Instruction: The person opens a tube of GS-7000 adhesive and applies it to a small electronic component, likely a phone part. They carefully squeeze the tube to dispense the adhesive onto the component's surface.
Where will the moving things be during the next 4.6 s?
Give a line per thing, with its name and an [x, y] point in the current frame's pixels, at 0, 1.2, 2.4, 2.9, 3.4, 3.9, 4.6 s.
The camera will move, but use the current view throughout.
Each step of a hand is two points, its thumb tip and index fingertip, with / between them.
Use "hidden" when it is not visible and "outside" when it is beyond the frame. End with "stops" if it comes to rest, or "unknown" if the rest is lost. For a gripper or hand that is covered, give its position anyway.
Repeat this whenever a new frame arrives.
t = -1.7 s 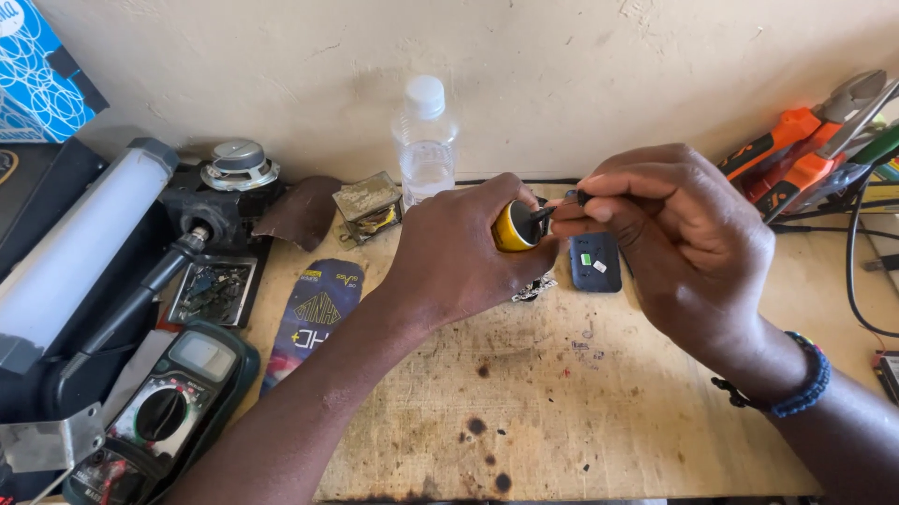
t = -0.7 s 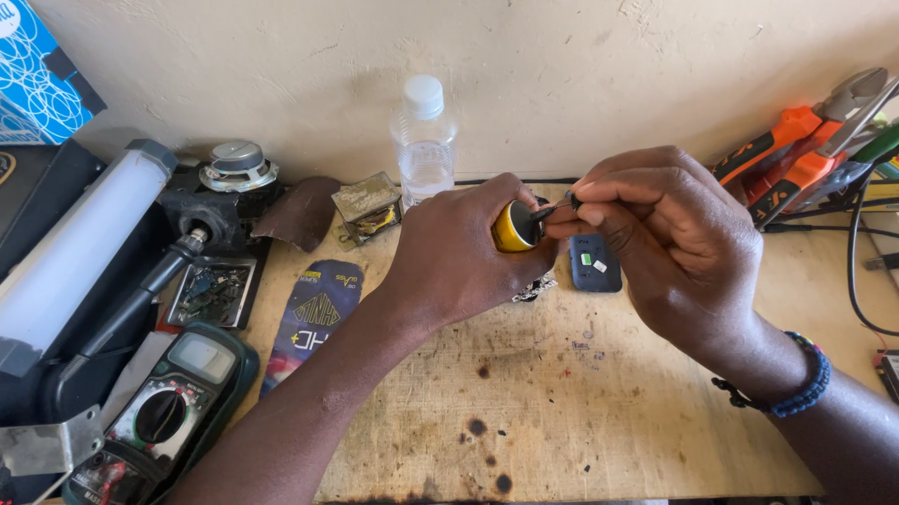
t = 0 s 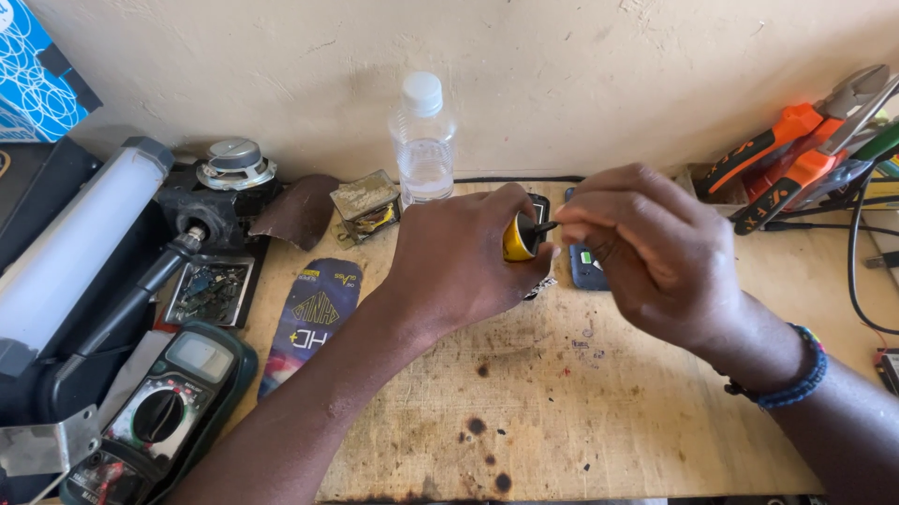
left hand: [552, 250]/[526, 221] [530, 253]/[512, 229] [535, 257]/[520, 226] [535, 258]/[524, 227] [585, 238]/[528, 210] [587, 246]/[533, 221] [585, 246]/[534, 223]
right hand: [574, 218]/[564, 210] [546, 223]/[556, 242] [549, 223]/[551, 244] [555, 218]/[560, 242] [878, 44]/[853, 166] outside outside

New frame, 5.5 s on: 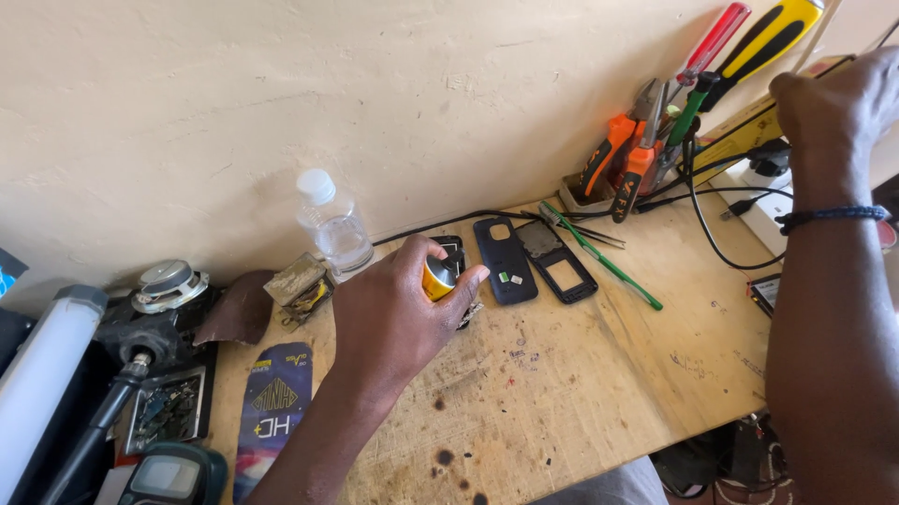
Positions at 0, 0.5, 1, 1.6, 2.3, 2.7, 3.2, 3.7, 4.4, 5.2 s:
yellow adhesive tube: [437, 281] [433, 279] [423, 282] [393, 295] [384, 312] [384, 311] [378, 304] [495, 296] [538, 165] [524, 162]
small black tube cap: [452, 262] [448, 261] [430, 249] hidden hidden hidden hidden [569, 229] [632, 104] [608, 114]
yellow T-7000 box: [759, 133] hidden hidden [431, 241] [360, 183] [354, 181] [337, 188] [295, 191] [355, 219] [370, 225]
left hand: [482, 272]/[437, 262] [479, 270]/[439, 257] [474, 272]/[440, 200] [465, 273]/[419, 197] [363, 213]/[374, 194] [359, 213]/[366, 181] [326, 227]/[358, 205] [281, 232]/[291, 183] [384, 266]/[371, 255] [390, 262]/[358, 201]

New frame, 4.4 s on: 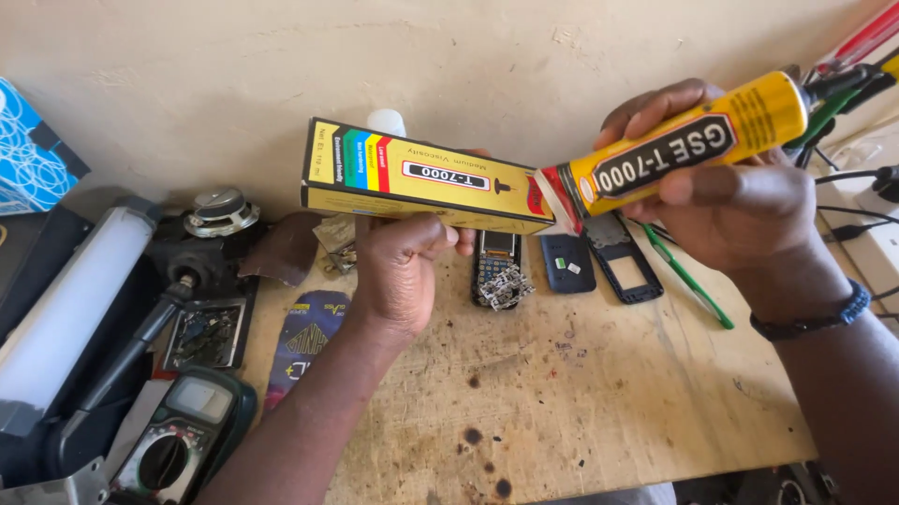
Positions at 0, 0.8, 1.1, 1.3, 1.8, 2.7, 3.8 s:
yellow adhesive tube: [674, 146] [641, 141] [627, 146] [605, 143] [590, 149] hidden hidden
small black tube cap: [834, 84] [770, 96] [751, 114] hidden hidden hidden hidden
yellow T-7000 box: [427, 177] [442, 185] [440, 182] [436, 181] [439, 183] [473, 200] [468, 195]
left hand: [457, 232]/[446, 218] [466, 229]/[441, 157] [473, 226]/[452, 165] [470, 223]/[453, 170] [478, 224]/[445, 152] [508, 240]/[479, 176] [505, 231]/[472, 165]
right hand: [677, 194]/[645, 136] [638, 174]/[631, 115] [653, 169]/[618, 118] [662, 123]/[610, 113] [631, 154]/[615, 131] [605, 170]/[583, 151] [598, 215]/[562, 126]

